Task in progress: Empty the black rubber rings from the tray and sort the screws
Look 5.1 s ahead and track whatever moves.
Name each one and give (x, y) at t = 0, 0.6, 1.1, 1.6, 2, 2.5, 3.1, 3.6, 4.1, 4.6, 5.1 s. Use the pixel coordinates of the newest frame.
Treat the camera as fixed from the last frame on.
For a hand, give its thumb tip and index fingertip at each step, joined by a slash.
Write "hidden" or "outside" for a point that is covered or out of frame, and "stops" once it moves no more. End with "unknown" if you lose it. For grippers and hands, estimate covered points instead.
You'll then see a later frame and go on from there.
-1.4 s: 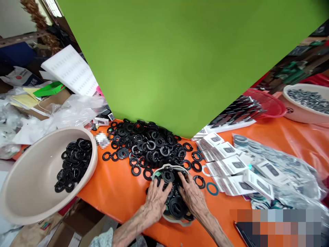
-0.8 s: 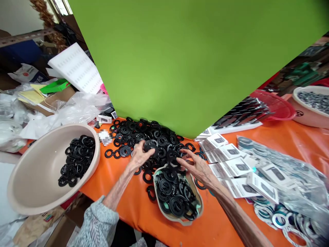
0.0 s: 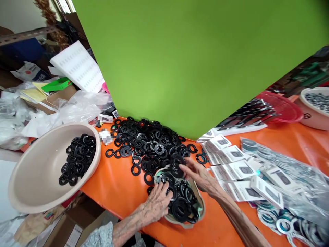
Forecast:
handful of black rubber rings: hidden hidden hidden hidden (166, 181) (178, 172) hidden hidden hidden hidden hidden
handful of black rubber rings: hidden hidden hidden hidden hidden (172, 206) (150, 166) hidden hidden hidden hidden
handful of black rubber rings: hidden hidden hidden hidden hidden hidden (181, 203) (200, 217) (194, 223) (199, 226) hidden
left hand: (166, 211)/(173, 194) (160, 169)/(161, 168) (160, 201)/(164, 191) unknown
right hand: (185, 167)/(181, 163) (183, 167)/(180, 164) (175, 169)/(173, 169) (166, 180)/(168, 178) (165, 181)/(166, 177) (180, 167)/(182, 168) (184, 193)/(183, 189) (203, 206)/(198, 205) (192, 214)/(188, 211) (190, 213)/(190, 214) (174, 173)/(176, 172)

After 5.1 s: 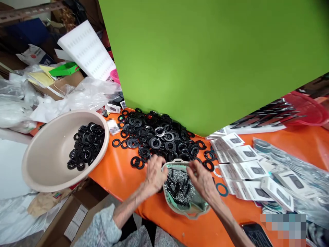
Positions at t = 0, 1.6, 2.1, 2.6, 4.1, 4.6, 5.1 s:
bunch of small black clips: hidden hidden hidden hidden (153, 197) (119, 166) (118, 162)
right hand: (185, 166)/(187, 166) (184, 184)/(186, 183) (173, 172)/(173, 171) (180, 179)/(179, 177) (176, 195)/(176, 193) (150, 180)/(152, 181) (135, 168)/(137, 167)

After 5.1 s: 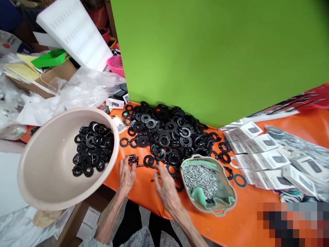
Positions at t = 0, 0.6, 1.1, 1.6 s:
left hand: (134, 164)/(132, 158) (180, 184)/(183, 185) (200, 176)/(200, 186) (211, 223)/(212, 222)
right hand: (153, 172)/(154, 170) (190, 185)/(191, 188) (207, 196)/(205, 194) (215, 204)/(209, 202)

